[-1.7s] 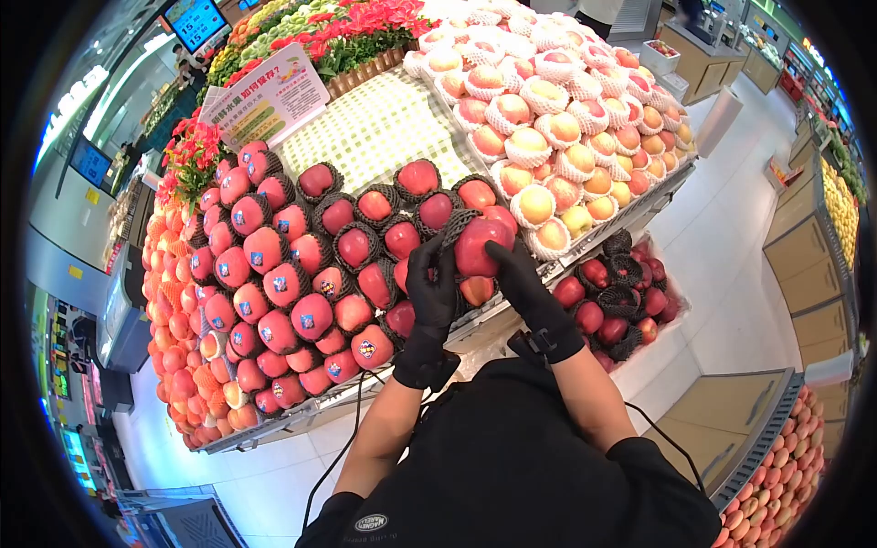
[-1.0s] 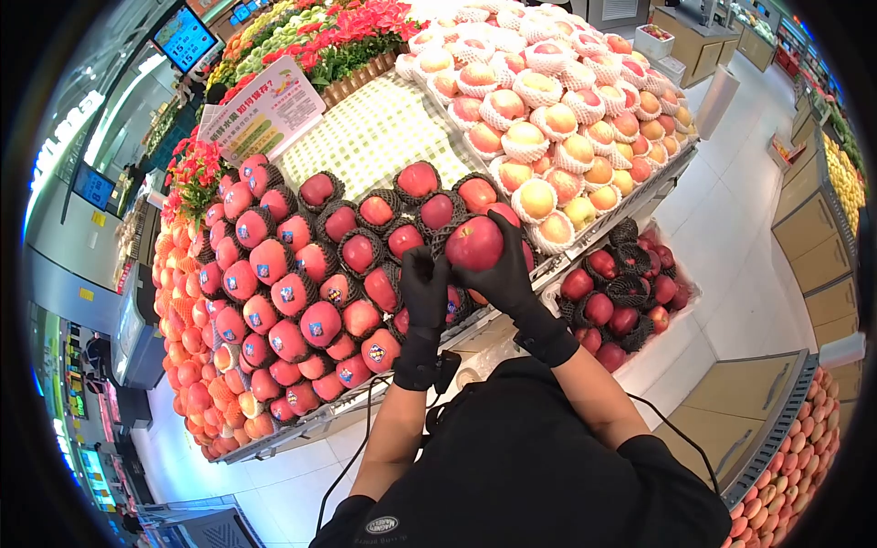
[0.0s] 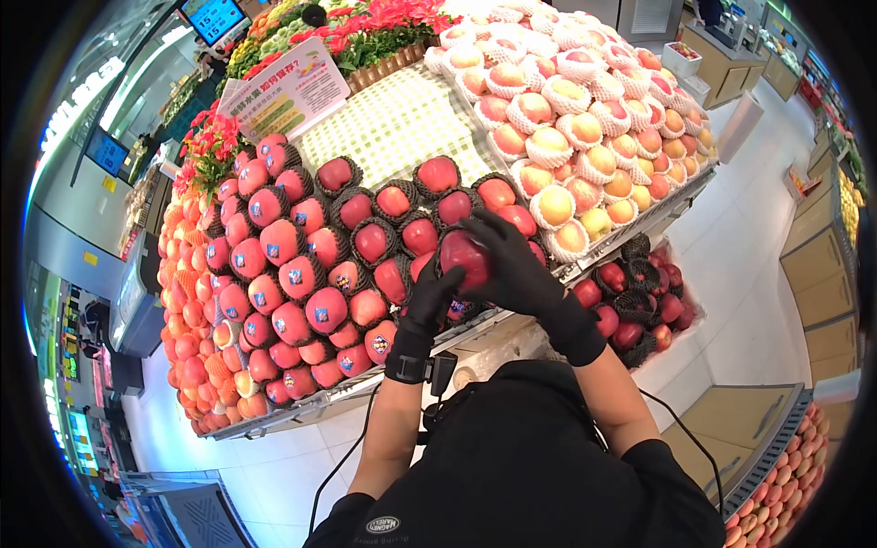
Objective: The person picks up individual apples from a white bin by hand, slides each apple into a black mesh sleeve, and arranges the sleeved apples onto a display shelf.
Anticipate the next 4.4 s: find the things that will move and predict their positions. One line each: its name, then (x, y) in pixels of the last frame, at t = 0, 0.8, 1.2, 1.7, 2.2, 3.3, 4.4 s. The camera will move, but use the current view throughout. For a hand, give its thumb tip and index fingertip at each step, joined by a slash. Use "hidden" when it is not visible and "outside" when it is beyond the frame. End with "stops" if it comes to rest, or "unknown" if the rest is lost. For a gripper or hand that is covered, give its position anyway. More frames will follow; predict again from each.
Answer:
dark red apple: (465, 259) (452, 263) (429, 261) (412, 264) (371, 270) (372, 255) (354, 283)
black mesh sleeve: (451, 244) (447, 245) (425, 246) (407, 249) (366, 258) (365, 256) (360, 278)
left hand: (458, 266)/(459, 242) (452, 285)/(434, 252) (431, 274)/(406, 252) (414, 280)/(398, 252) (370, 280)/(352, 253) (347, 282)/(348, 257) (347, 307)/(333, 262)
right hand: (465, 279)/(468, 222) (482, 237)/(483, 229) (460, 239)/(460, 230) (441, 252)/(438, 242) (402, 261)/(407, 252) (359, 277)/(390, 223) (367, 285)/(375, 257)

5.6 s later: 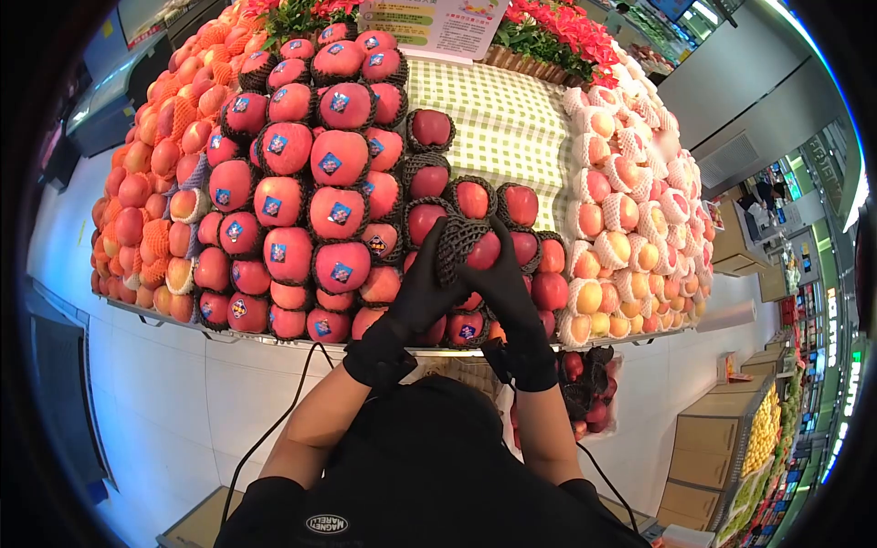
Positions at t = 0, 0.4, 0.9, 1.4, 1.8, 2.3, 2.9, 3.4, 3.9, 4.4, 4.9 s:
dark red apple: (470, 249) (511, 233) (497, 147) (470, 144) (470, 145) (470, 149) stops
black mesh sleeve: (459, 245) (499, 233) (486, 143) (460, 145) (459, 143) (462, 145) (474, 149) stops
left hand: (475, 284)/(445, 221) (476, 267)/(464, 226) (430, 286)/(437, 278) (404, 284)/(420, 279) (396, 285)/(413, 279) (401, 283)/(419, 278) (387, 274)/(389, 291) (386, 277)/(384, 299) (429, 311)/(427, 329) (507, 342)/(503, 362) (540, 365)/(535, 375)
right hand: (456, 266)/(491, 219) (503, 238)/(527, 210) (475, 142)/(521, 134) (451, 132)/(490, 126) (450, 150)/(483, 127) (468, 131)/(494, 126) (533, 183)/(529, 198) (547, 309)/(539, 317) (536, 400)/(523, 406) (537, 432)/(527, 437) (594, 423)/(601, 415)

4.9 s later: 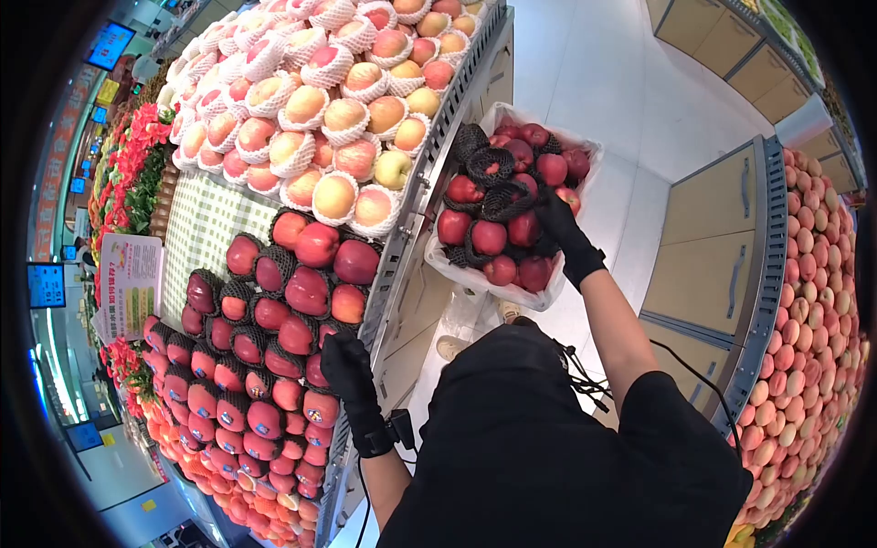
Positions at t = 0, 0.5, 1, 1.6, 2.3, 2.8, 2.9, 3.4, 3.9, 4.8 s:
dark red apple: (517, 155) (517, 155) (517, 155) (517, 155) (514, 153) (511, 152) (517, 147) (523, 151) (471, 178) (329, 265)
black mesh sleeve: (489, 166) (488, 167) (487, 221) (457, 259) (390, 313) (368, 341) (368, 340) (365, 311) (356, 319) (296, 365)
left hand: (329, 336)/(349, 336) (350, 334)/(371, 334) (425, 274)/(405, 248) (444, 275)/(443, 261) (393, 331)/(384, 319) (371, 360)/(363, 348) (370, 358)/(362, 346) (366, 334)/(360, 321) (357, 341)/(353, 329) (297, 392)/(294, 378)
right hand: (538, 202)/(533, 184) (503, 172)/(498, 161) (497, 199)/(502, 190) (498, 220)/(497, 223) (512, 160)/(519, 136) (507, 168)/(511, 136) (507, 161)/(516, 129) (520, 154)/(522, 131) (458, 203)/(469, 160) (322, 298)/(322, 242)

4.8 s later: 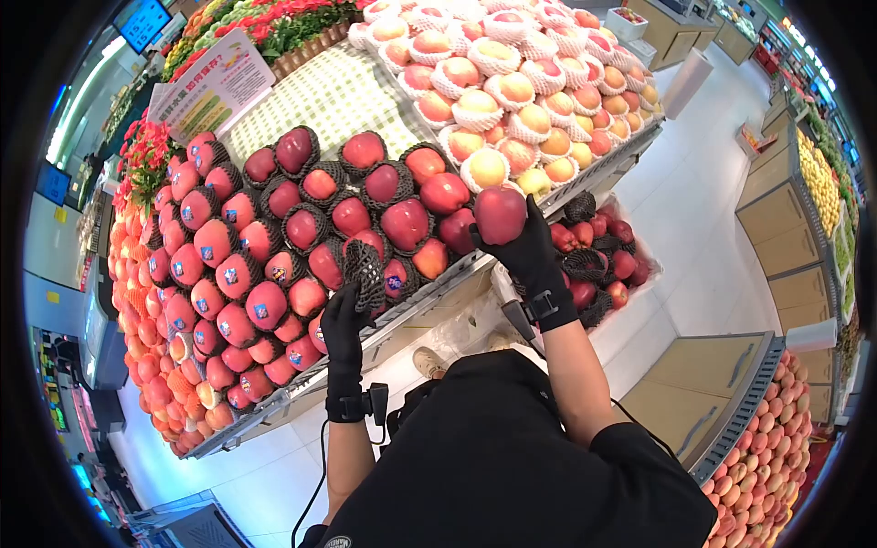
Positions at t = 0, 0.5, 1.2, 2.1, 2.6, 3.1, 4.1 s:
dark red apple: (500, 215) (382, 235) (317, 230) (322, 183) (317, 182) (306, 186) (315, 194)
black mesh sleeve: (363, 275) (292, 258) (261, 222) (286, 194) (282, 185) (278, 178) (279, 190)
left hand: (355, 299)/(357, 286) (296, 296)/(293, 274) (302, 255)/(282, 230) (318, 215)/(305, 200) (329, 213)/(303, 188) (317, 206)/(297, 191) (296, 217)/(296, 205)
right hand: (474, 235)/(503, 195) (377, 246)/(388, 212) (326, 255)/(330, 221) (317, 204)/(337, 163) (321, 218)/(335, 158) (317, 221)/(325, 161) (325, 208)/(328, 174)

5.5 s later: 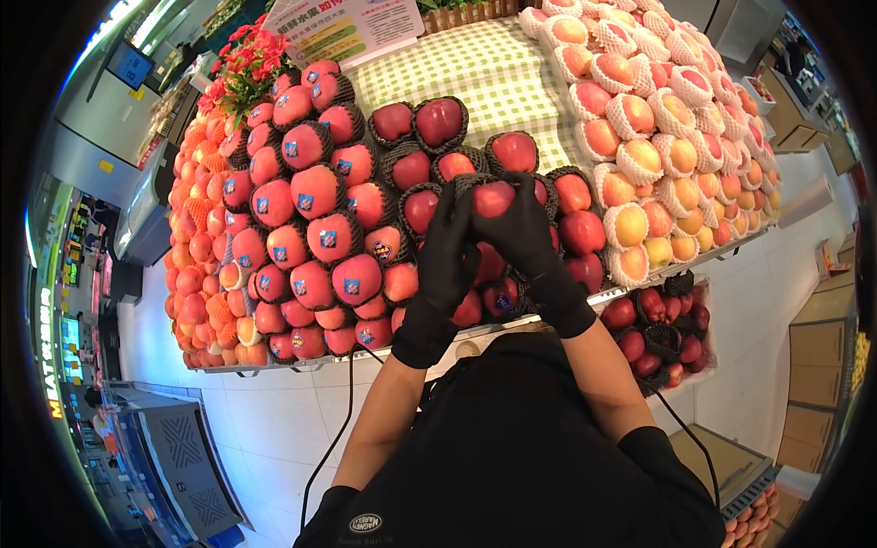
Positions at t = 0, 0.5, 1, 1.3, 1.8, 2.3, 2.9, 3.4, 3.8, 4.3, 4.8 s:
dark red apple: (492, 205) (477, 213) (483, 214) (474, 211) (462, 210) (466, 219) (470, 224) (453, 230) (433, 251) (415, 266) (420, 274)
black mesh sleeve: (473, 189) (461, 203) (470, 202) (459, 201) (459, 193) (464, 201) (454, 208) (456, 238) (437, 265) (415, 251) (420, 265)
left hand: (464, 242)/(467, 188) (457, 214)/(447, 209) (475, 222)/(461, 207) (479, 228)/(466, 204) (449, 227)/(449, 204) (466, 235)/(442, 201) (488, 251)/(444, 193) (466, 257)/(433, 207) (451, 284)/(410, 216) (415, 284)/(397, 240) (410, 288)/(414, 256)
right hand: (466, 219)/(509, 175) (467, 233)/(487, 172) (473, 239)/(495, 172) (466, 235)/(483, 170) (503, 198)/(506, 175) (510, 197)/(507, 191) (508, 206)/(506, 194) (488, 210)/(475, 190) (464, 234)/(447, 210) (454, 243)/(423, 239) (454, 248)/(434, 240)

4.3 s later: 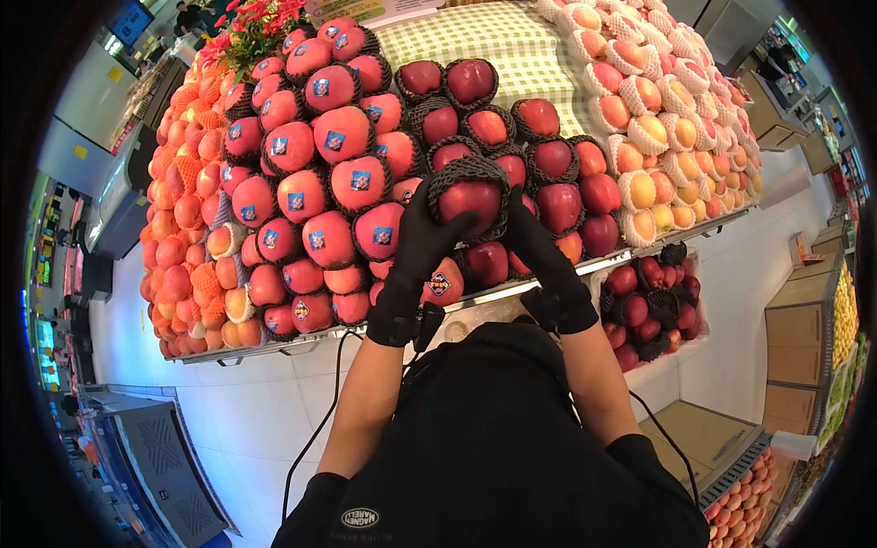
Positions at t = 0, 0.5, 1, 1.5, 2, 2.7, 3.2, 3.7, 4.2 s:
dark red apple: (469, 204) (475, 212) (469, 207) (476, 185) (492, 184) (583, 133) (588, 105) (589, 106) (582, 104)
black mesh sleeve: (470, 189) (475, 202) (467, 193) (488, 189) (506, 183) (576, 133) (579, 99) stops
left hand: (477, 219)/(452, 176) (471, 222)/(466, 196) (468, 222)/(452, 182) (456, 224)/(420, 173) (515, 230)/(465, 160) (524, 196)/(492, 146) (501, 173)/(486, 149) (566, 113)/(557, 89) (553, 120)/(548, 98)
right hand: (509, 183)/(471, 182) (516, 183)/(486, 180) (500, 184)/(504, 170) (494, 188)/(478, 169) (514, 190)/(494, 173) (574, 131)/(585, 110) (572, 111)/(594, 93) stops

